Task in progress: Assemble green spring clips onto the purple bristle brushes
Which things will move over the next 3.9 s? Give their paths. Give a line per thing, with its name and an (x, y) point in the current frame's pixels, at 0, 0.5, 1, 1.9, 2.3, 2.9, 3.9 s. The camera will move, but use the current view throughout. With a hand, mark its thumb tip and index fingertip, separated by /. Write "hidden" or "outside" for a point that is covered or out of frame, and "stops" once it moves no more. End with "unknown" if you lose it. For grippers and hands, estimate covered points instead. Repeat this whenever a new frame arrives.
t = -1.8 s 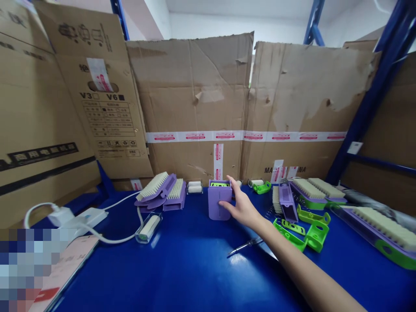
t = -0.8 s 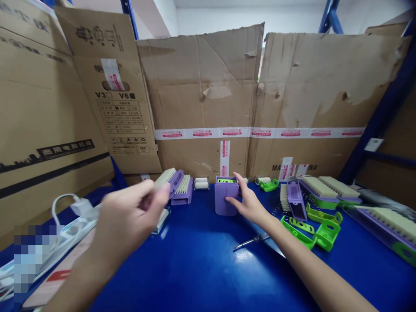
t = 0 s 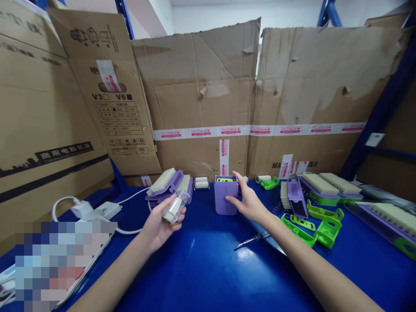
white roller insert: (174, 210) (194, 186) (214, 162) (227, 175) stops
clear plastic cap: (179, 206) (197, 219) stops
left hand: (178, 197)/(183, 203) (191, 199)/(190, 200) (221, 168)/(217, 157) (229, 181)/(232, 171) (231, 181)/(234, 172) (228, 183)/(223, 172) (229, 180)/(226, 176)
right hand: (228, 197)/(232, 172) (228, 197)/(232, 172) (228, 197)/(232, 171) (228, 196)/(233, 171) (229, 196)/(234, 171) (229, 179)/(228, 171) (231, 176)/(227, 169)

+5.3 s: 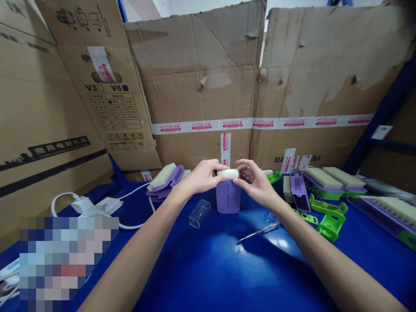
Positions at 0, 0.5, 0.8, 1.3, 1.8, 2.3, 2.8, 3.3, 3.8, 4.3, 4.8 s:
purple bristle brush: (228, 197) (229, 195) (227, 194) (229, 195) (229, 195) (231, 186) (229, 182) (230, 181) (229, 180) (221, 178) (225, 186)
white roller insert: (228, 174) (229, 173) (225, 173) (229, 172) (229, 172) (228, 167) (226, 164) (229, 162) (229, 163) (236, 177) hidden
clear plastic cap: (200, 213) (200, 213) (203, 209) (207, 206) (226, 179) (229, 162) (226, 160) (228, 159) (229, 161) (237, 177) (241, 188)
left hand: (229, 176)/(232, 173) (210, 178)/(206, 193) (218, 210)/(209, 184) (207, 218)/(207, 192) (234, 202)/(218, 177) (231, 186)/(225, 172) (228, 182)/(224, 170) (229, 187)/(226, 174) (228, 188)/(224, 175) (214, 187)/(216, 179) (223, 195)/(214, 175)
right hand: (233, 180)/(236, 165) (237, 178)/(232, 170) (234, 184)/(227, 171) (250, 181)/(246, 182) (230, 184)/(236, 155) (232, 162)/(224, 155) (229, 163)/(225, 154) (230, 163)/(224, 156) (228, 170)/(227, 157) (231, 180)/(234, 171) (240, 196)/(235, 177)

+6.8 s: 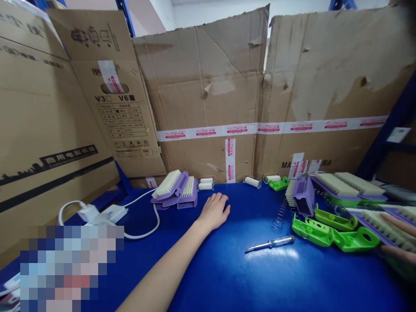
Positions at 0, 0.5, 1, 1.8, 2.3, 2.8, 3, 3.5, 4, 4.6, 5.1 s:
slim metal screwdriver: (270, 244) (270, 244) (270, 244) (270, 244) (232, 203) (246, 190) (245, 199) (243, 224) (211, 217) (137, 210) (136, 212)
purple bristle brush: (170, 186) (170, 186) (170, 186) (170, 186) (170, 186) (170, 186) (170, 186) (170, 186) (170, 186) (170, 186) (179, 178)
left hand: (229, 206)/(228, 202) (229, 206)/(228, 202) (229, 205)/(228, 202) (238, 213)/(232, 213) (227, 206)/(226, 204) (222, 203)/(220, 202) (222, 203)/(220, 201) (246, 220)/(234, 217) (195, 235)/(206, 220) (152, 187)/(143, 192) (187, 177)/(171, 166)

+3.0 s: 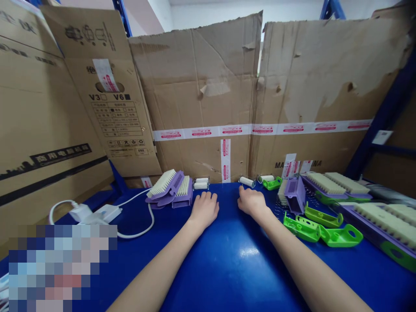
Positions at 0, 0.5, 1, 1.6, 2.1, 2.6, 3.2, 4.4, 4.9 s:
slim metal screwdriver: (238, 197) (235, 221) (204, 215) (131, 209) (130, 212) stops
purple bristle brush: (166, 185) (166, 185) (166, 185) (166, 185) (174, 177) (221, 184) (224, 192) (228, 212) (225, 202)
green plastic clip: (273, 183) (273, 183) (273, 183) (273, 183) (273, 183) (273, 183) (273, 183) (244, 179) (248, 178)
left hand: (217, 202)/(215, 200) (239, 218)/(228, 215) (189, 233)/(201, 218) (147, 186)/(138, 191) (182, 177)/(167, 166) (227, 185)/(217, 175) (221, 176)/(216, 179) (231, 215)/(239, 196) (230, 216)/(223, 192)
right hand: (243, 199)/(242, 192) (233, 191)/(233, 187) (234, 195)/(233, 191) (233, 196)/(232, 191) (234, 195)/(233, 191) (237, 193)/(235, 187) (247, 186)/(247, 181) (244, 183)/(245, 173) (249, 181)/(249, 170)

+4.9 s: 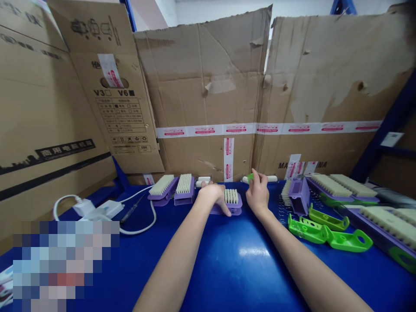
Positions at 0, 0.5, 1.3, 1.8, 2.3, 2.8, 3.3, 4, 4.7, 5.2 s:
purple bristle brush: (228, 201) (231, 176) (227, 184) (228, 188) (228, 188) (227, 184) (227, 185) (228, 189) stops
green plastic clip: (251, 178) (259, 182) (244, 184) (238, 180) (239, 179) (239, 188) (240, 181) (239, 181) (237, 180) (238, 184)
left hand: (232, 216)/(225, 192) (237, 186)/(224, 171) (225, 191)/(224, 174) (226, 195)/(229, 178) (228, 195)/(229, 179) (226, 192)/(226, 173) (228, 194)/(227, 174) (234, 196)/(232, 179) (233, 194)/(231, 179) (234, 200)/(236, 183)
right hand: (252, 181)/(252, 170) (256, 180)/(260, 175) (247, 181)/(246, 172) (240, 183)/(237, 172) (242, 182)/(237, 175) (244, 181)/(238, 174) (241, 180)/(239, 174) (241, 183)/(239, 178) (239, 183)/(236, 179) (234, 182)/(236, 171)

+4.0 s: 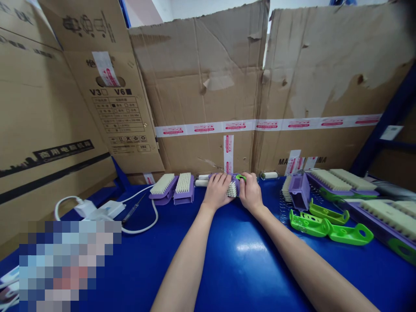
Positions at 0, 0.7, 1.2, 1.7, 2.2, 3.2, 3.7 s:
purple bristle brush: (229, 186) (229, 186) (228, 189) (225, 178) (225, 178) (226, 178) (238, 176)
green plastic clip: (240, 178) (238, 177) (238, 181) (231, 172) (230, 169) (213, 167) (221, 172)
left hand: (234, 193)/(232, 177) (234, 192)/(232, 177) (235, 197)/(237, 180) (231, 184)/(219, 168) (229, 185)/(216, 171) (221, 168)/(211, 160) (228, 170)/(225, 174)
right hand: (242, 180)/(239, 175) (240, 180)/(237, 177) (235, 179)/(237, 168) (229, 187)/(234, 172) (228, 188)/(235, 170) (235, 187)/(235, 175) (244, 176)/(257, 165)

